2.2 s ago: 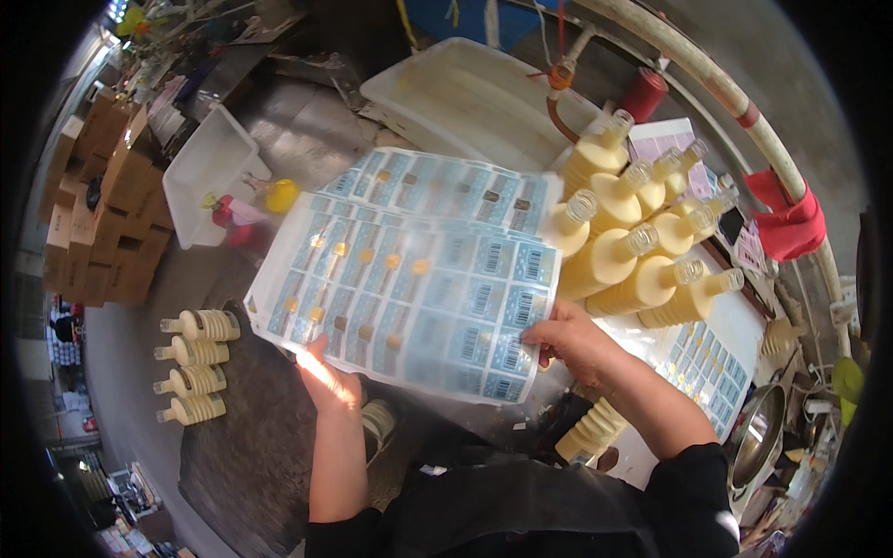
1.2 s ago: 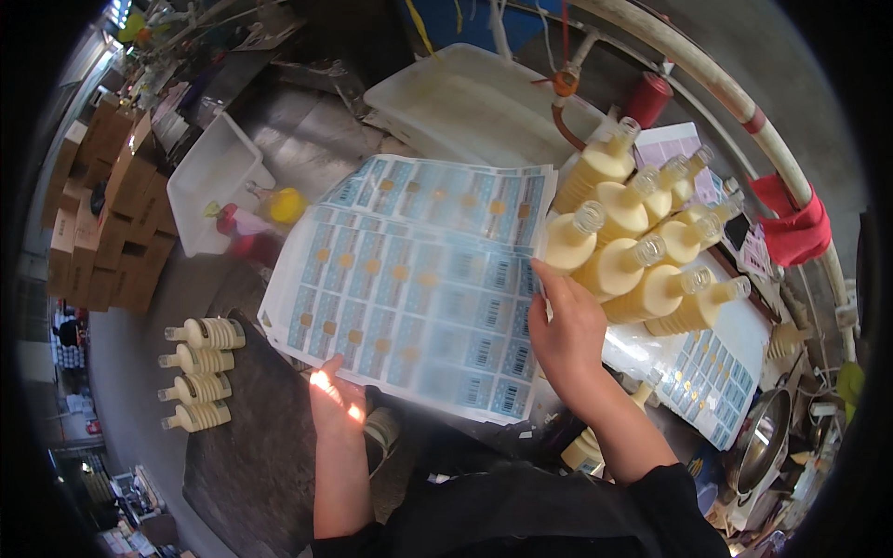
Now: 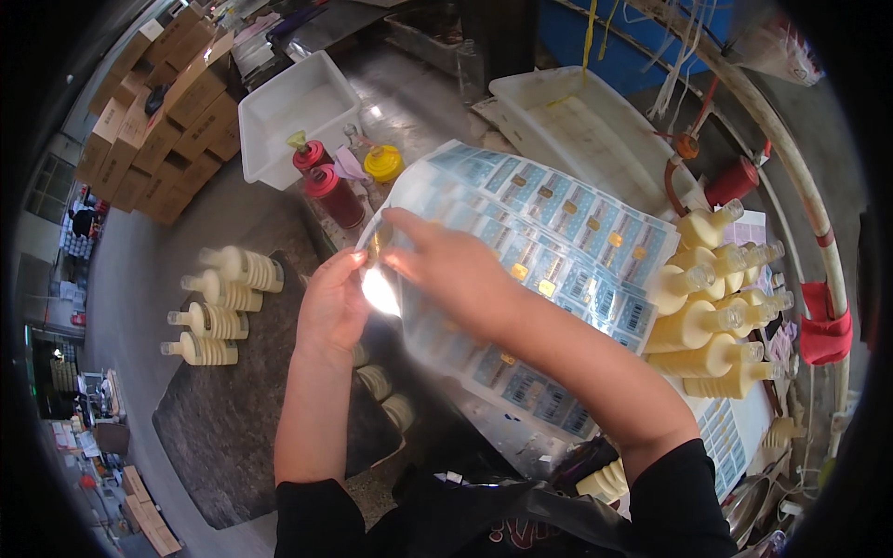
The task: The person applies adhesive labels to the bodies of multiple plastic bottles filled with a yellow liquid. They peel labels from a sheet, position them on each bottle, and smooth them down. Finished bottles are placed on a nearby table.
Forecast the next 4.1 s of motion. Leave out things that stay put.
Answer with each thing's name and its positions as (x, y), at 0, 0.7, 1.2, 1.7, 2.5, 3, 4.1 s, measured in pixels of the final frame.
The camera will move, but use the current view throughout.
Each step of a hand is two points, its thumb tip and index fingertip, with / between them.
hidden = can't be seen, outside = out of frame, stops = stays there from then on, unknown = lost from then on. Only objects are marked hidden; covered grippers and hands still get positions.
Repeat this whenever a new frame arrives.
full blue label sheet with gold seals and barcodes: (516, 314) (518, 288) (500, 311) (526, 286) (692, 530) (728, 527) (702, 359)
left hand: (356, 252)/(366, 248) (449, 280)/(434, 240) (412, 256)/(421, 215) (417, 233)/(443, 200) unknown
right hand: (409, 272)/(387, 242) (435, 369)/(426, 346) (681, 396)/(683, 378) (758, 356)/(767, 339) unknown

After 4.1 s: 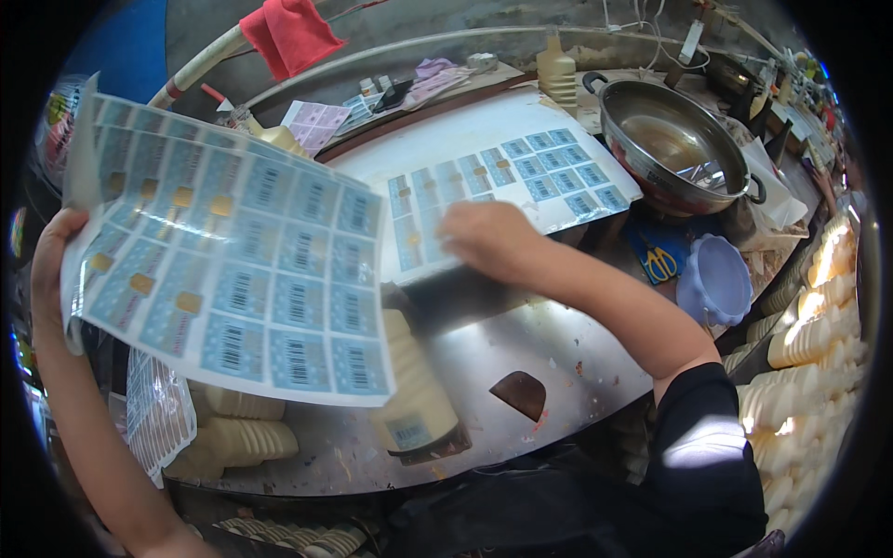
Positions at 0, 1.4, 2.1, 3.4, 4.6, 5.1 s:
full blue label sheet with gold seals and barcodes: (230, 251) (419, 105) (475, 215) (440, 267) (436, 267) (447, 266)
partly used blue label sheet with gold seals: (500, 188) (589, 88) (545, 166) (487, 198) (481, 198) (493, 198)
left hand: (91, 210)/(116, 212) (301, 71)/(317, 74) (417, 212)/(385, 204) (362, 210)/(375, 211) (363, 214)/(374, 214) (369, 218)/(375, 217)
right hand: (450, 245)/(449, 238) outside/(626, 2) (444, 63)/(451, 67) (548, 232)/(549, 232) (561, 241)/(553, 228) (551, 225)/(556, 221)

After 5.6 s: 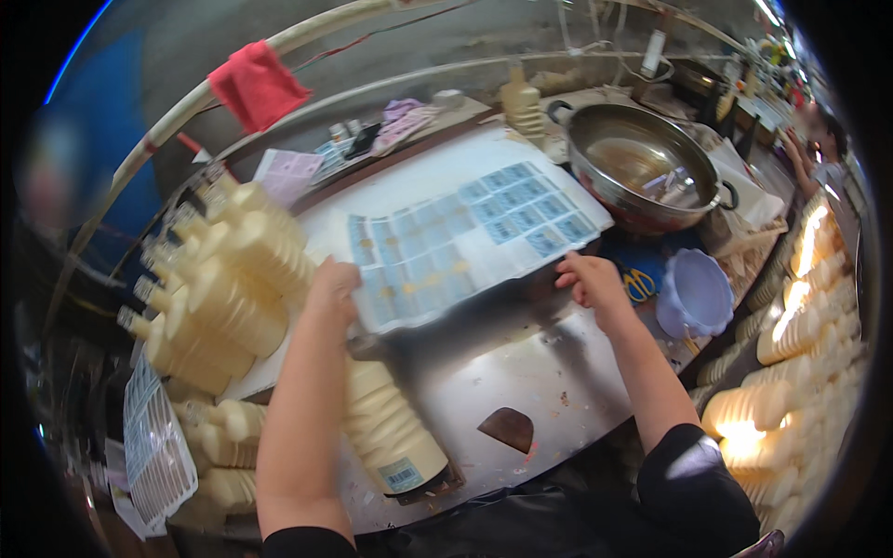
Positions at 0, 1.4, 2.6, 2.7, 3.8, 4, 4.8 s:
partly used blue label sheet with gold seals: (467, 240) (446, 239) stops
label sheet with gold and blue strips: (156, 446) (156, 446) (153, 445) (153, 443) (171, 423) (170, 428) (177, 422)
brown scraper card: (508, 428) (508, 428) (508, 428) (508, 428) (508, 428) (526, 413) (398, 446)
left hand: (363, 277)/(367, 247) (127, 508)/(131, 506) (125, 469)/(132, 466) (128, 470)/(134, 466) (124, 474)/(127, 464) (109, 467)/(123, 464) (127, 475)/(129, 463)
right hand: (570, 250)/(560, 271) (213, 415)/(227, 392) (174, 425)/(175, 413) (175, 427)/(175, 414) (512, 382)/(494, 350) (544, 404)/(526, 376) (385, 399)/(380, 398)

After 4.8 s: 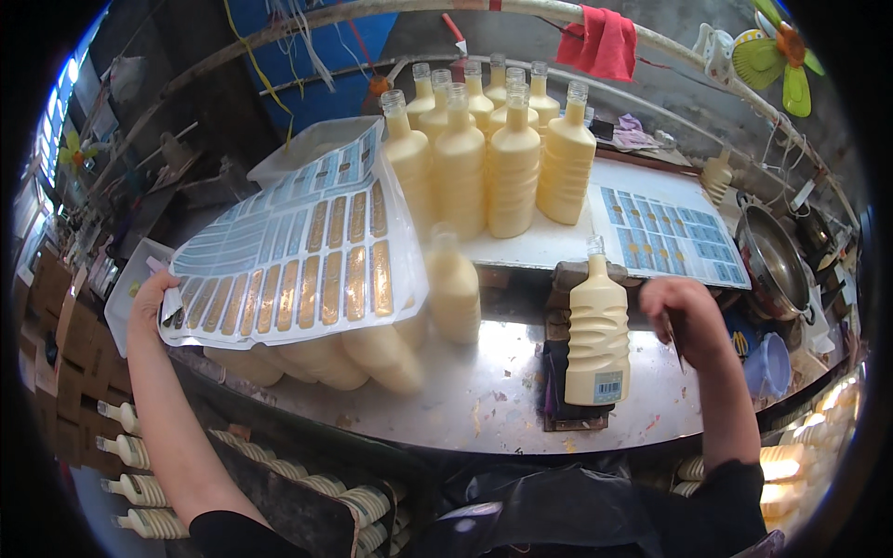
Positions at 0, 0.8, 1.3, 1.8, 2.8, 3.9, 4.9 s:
label sheet with gold and blue strips: (290, 254) (244, 242) (640, 235) (699, 353) (674, 375) (674, 383) (680, 369)
brown scraper card: (675, 339) (351, 281) hidden hidden hidden hidden (690, 389)
left hand: (177, 278)/(188, 268) (149, 238)/(163, 223) (195, 103)/(254, 65) (667, 388)/(676, 347) (653, 335)/(663, 314) (646, 306)/(651, 302) (605, 359)/(605, 325)
right hand: (654, 309)/(644, 309) (356, 229)/(352, 227) (738, 284)/(738, 241) (744, 390)/(745, 380) (742, 392)/(742, 385) (704, 314)/(705, 311) (674, 356)/(672, 348)

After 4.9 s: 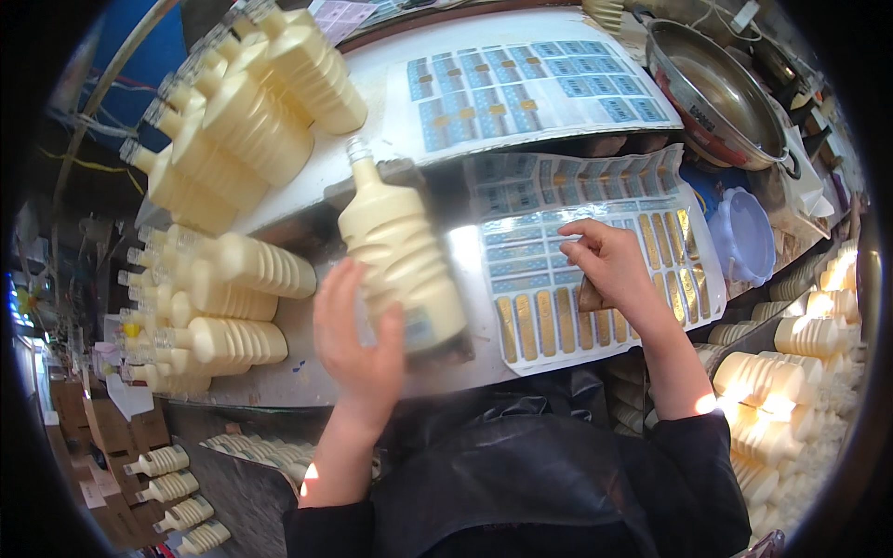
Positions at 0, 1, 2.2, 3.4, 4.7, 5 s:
brown scraper card: (594, 294) (577, 263) (562, 342) (559, 294) (455, 261) (457, 260)
ribbed yellow bottle with barcode label: (399, 258) (406, 265) (390, 267) (420, 266) (426, 280) (425, 279)
narrow blue label strip: hidden hidden hidden (506, 254) (387, 227) (386, 228)
left hand: (391, 299)/(367, 258) (388, 294)/(357, 251) (512, 343)/(514, 324) (392, 256)/(372, 221) (373, 225)/(372, 212) (362, 227)/(368, 210)
right hand: (564, 247)/(561, 234) (568, 211)/(571, 215) (555, 307)/(546, 286) (507, 256)/(512, 258) (403, 218)/(411, 225) (404, 218)/(415, 222)

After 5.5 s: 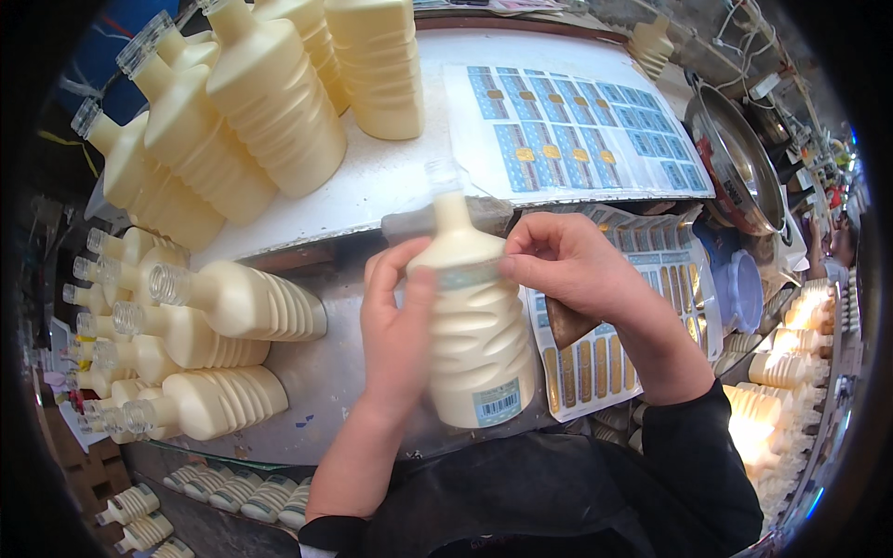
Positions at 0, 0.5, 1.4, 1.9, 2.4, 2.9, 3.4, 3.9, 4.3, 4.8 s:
brown scraper card: (569, 321) (555, 340) (552, 335) (568, 300) (539, 335) (534, 332) (539, 334) (548, 335) (541, 388) (545, 382)
ribbed yellow bottle with barcode label: (473, 328) (472, 327) (473, 327) (463, 325) (456, 325) (456, 327) (455, 326) (455, 327) (445, 329) (453, 327)
narrow blue label strip: (466, 276) (466, 276) (463, 276) (464, 274) (452, 279) stops
left hand: (426, 269)/(429, 251) (437, 271)/(428, 248) (426, 273)/(424, 247) (414, 271)/(418, 244) (401, 266)/(417, 246) (412, 267)/(422, 249) (404, 273)/(413, 255) (431, 297)/(394, 252) (458, 333)/(394, 264) (463, 331)/(421, 266)
right hand: (503, 265)/(506, 272) (500, 271)/(501, 275) (501, 268)/(501, 272) (517, 238)/(516, 238) (494, 254)/(478, 237) (491, 250)/(473, 242) (491, 259)/(472, 243) (513, 263)/(488, 249) (523, 307)/(507, 259) (528, 303)/(510, 259)

